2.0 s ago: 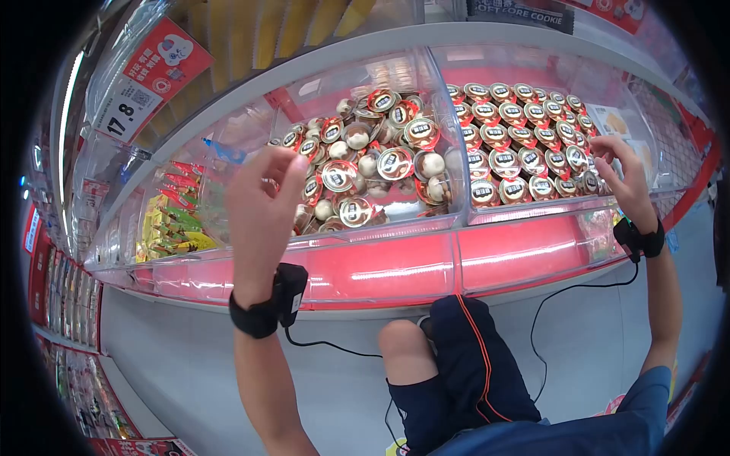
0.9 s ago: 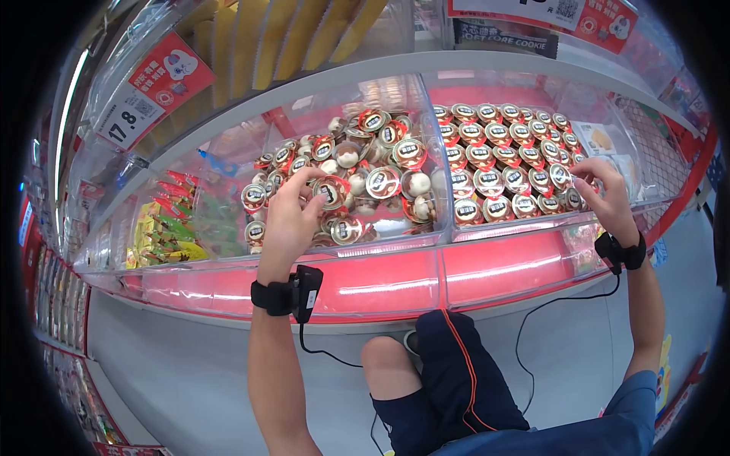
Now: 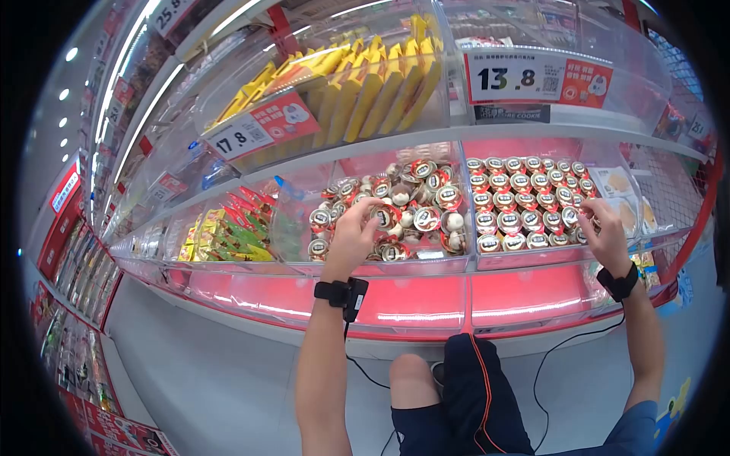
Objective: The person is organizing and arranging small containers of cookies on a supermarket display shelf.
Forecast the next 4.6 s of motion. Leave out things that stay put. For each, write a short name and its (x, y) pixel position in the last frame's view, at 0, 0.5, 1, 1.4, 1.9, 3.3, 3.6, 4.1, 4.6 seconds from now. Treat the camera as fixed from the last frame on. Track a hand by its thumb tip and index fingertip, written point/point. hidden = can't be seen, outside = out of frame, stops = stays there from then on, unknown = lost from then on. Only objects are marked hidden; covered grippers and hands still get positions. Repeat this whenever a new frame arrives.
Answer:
small cookie cup with red and gold lid: (382, 217) (427, 261) (479, 257) (603, 195) (595, 204) (598, 204) hidden hidden hidden
left hand: (376, 223)/(379, 205) (414, 271)/(427, 246) (399, 242)/(403, 213) (383, 237)/(388, 231) (386, 254)/(392, 238) (393, 258)/(395, 244) (392, 257)/(394, 243) (391, 257)/(393, 245) (395, 261)/(397, 251)
right hand: (583, 219)/(585, 207) (462, 299)/(445, 262) (490, 271)/(497, 226) (598, 200)/(601, 181) (589, 206)/(597, 203) (579, 235)/(594, 240) (586, 206)/(592, 211) (589, 223)/(590, 220) (593, 224)/(596, 226)

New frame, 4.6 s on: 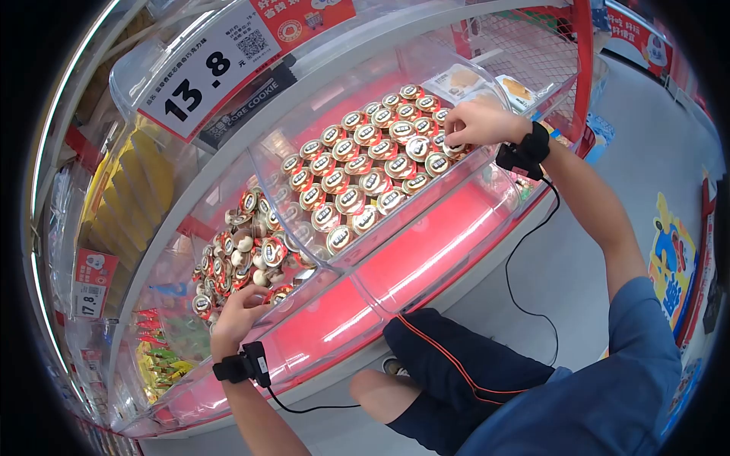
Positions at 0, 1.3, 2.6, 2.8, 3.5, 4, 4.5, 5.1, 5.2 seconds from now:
small cookie cup with red and gold lid: (274, 296) (290, 307) (441, 120) (442, 118) (439, 124) (438, 127) hidden hidden hidden
left hand: (270, 308)/(268, 296) (289, 311)/(247, 265) (260, 315)/(255, 302) (260, 314)/(257, 303) (260, 313)/(256, 302) (260, 314)/(257, 304) (263, 314)/(255, 303) (225, 289)/(236, 308) (220, 290)/(232, 309)
right hand: (449, 140)/(455, 138) (300, 330)/(255, 303) (435, 125)/(438, 123) (439, 122)/(443, 120) (440, 123)/(444, 122) (442, 119)/(448, 121) (427, 121)/(428, 112) (441, 86)/(438, 81) (441, 104)/(432, 95)

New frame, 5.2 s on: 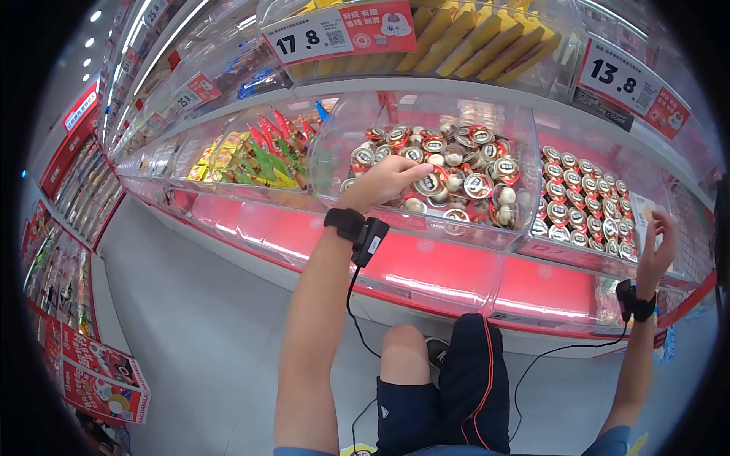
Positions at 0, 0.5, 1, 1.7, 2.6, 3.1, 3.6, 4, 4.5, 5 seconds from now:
small cookie cup with red and gold lid: (428, 182) (435, 181) (453, 184) (653, 214) (622, 208) (623, 210) (622, 210) (622, 209) hidden hidden
small cookie cup with red and gold lid: hidden hidden hidden hidden (397, 179) (398, 182) (401, 183) (401, 182) (409, 169) (415, 161)
left hand: (431, 167)/(415, 189) (429, 187)/(426, 189) (413, 193)/(405, 175) (420, 207)/(412, 184) (418, 204)/(404, 182) (419, 204)/(404, 184) (421, 205)/(407, 184) (420, 205)/(405, 184) (431, 176)/(419, 155) (432, 174)/(417, 146)
right hand: (654, 222)/(654, 213) (442, 184)/(439, 152) (442, 186)/(454, 165) (650, 219)/(655, 210) (624, 209)/(624, 208) (626, 214)/(627, 215) (626, 216)/(624, 212) (626, 214)/(626, 214) (627, 185)/(631, 193) (426, 164)/(433, 159)

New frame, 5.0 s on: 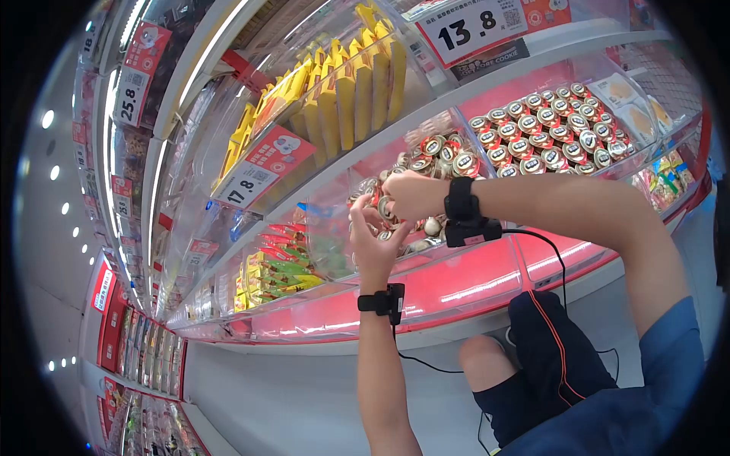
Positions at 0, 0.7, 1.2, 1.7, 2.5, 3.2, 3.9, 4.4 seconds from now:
small cookie cup with red and gold lid: (389, 209) (567, 74) (549, 86) (549, 88) stops
small cookie cup with red and gold lid: hidden hidden hidden hidden (370, 224) (365, 222) (571, 121) (568, 86)
left hand: (400, 219)/(375, 205) (398, 244)/(387, 243) (397, 245)/(387, 245) (394, 245)/(385, 246) (383, 220)/(372, 225) (366, 213)/(362, 212) (388, 241)/(385, 236) (396, 239)/(382, 236)
right hand: (393, 211)/(398, 201) (565, 71)/(564, 69) (546, 85)/(555, 88) (548, 89)/(555, 90) (552, 78)/(554, 71) (376, 242)/(384, 231) (572, 122)/(566, 111) (559, 87)/(573, 78)

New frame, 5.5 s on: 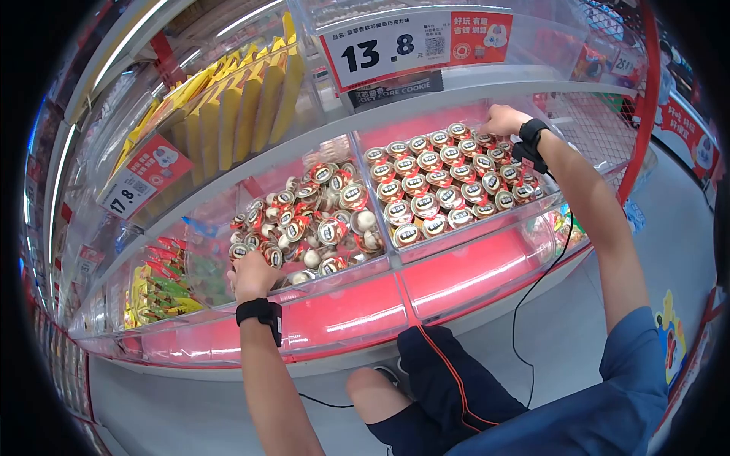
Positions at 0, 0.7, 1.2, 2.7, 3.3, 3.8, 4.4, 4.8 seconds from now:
small cookie cup with red and gold lid: hidden (252, 241) (252, 220) (478, 124) (476, 125) (474, 126) hidden hidden
small cookie cup with red and gold lid: hidden hidden hidden (273, 253) (272, 253) (271, 251) (258, 245) (250, 232)
left hand: (280, 278)/(265, 268) (261, 245)/(237, 233) (267, 243)/(244, 231) (284, 259)/(275, 255) (282, 259)/(275, 257) (282, 254)/(273, 256) (268, 238)/(261, 242) (238, 234)/(248, 231)
right hand: (479, 131)/(495, 133) (295, 258)/(283, 245) (250, 226)/(254, 211) (474, 116)/(476, 121) (483, 120)/(481, 124) (481, 120)/(483, 123) (452, 155)/(462, 150) (266, 253)/(246, 223)

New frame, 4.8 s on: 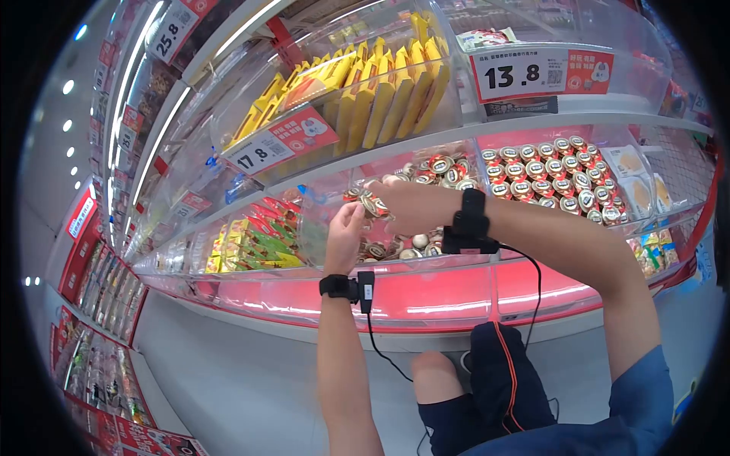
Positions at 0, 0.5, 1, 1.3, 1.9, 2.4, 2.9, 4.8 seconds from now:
small cookie cup with red and gold lid: (373, 205) (380, 207) (447, 211) (581, 189) (621, 198) (621, 204) (623, 203) hidden
left hand: (359, 206)/(367, 204) (369, 214)/(378, 208) (391, 231)/(379, 230) (390, 235)/(380, 228) (387, 234)/(381, 231) (386, 234)/(379, 230) (387, 234)/(379, 230) (393, 212)/(366, 194)
right hand: (388, 225)/(373, 197) (383, 223)/(380, 201) (445, 238)/(443, 194) (569, 205)/(582, 176) (615, 198)/(628, 196) (619, 200)/(623, 201) (625, 209)/(625, 202) (378, 221)/(372, 214)

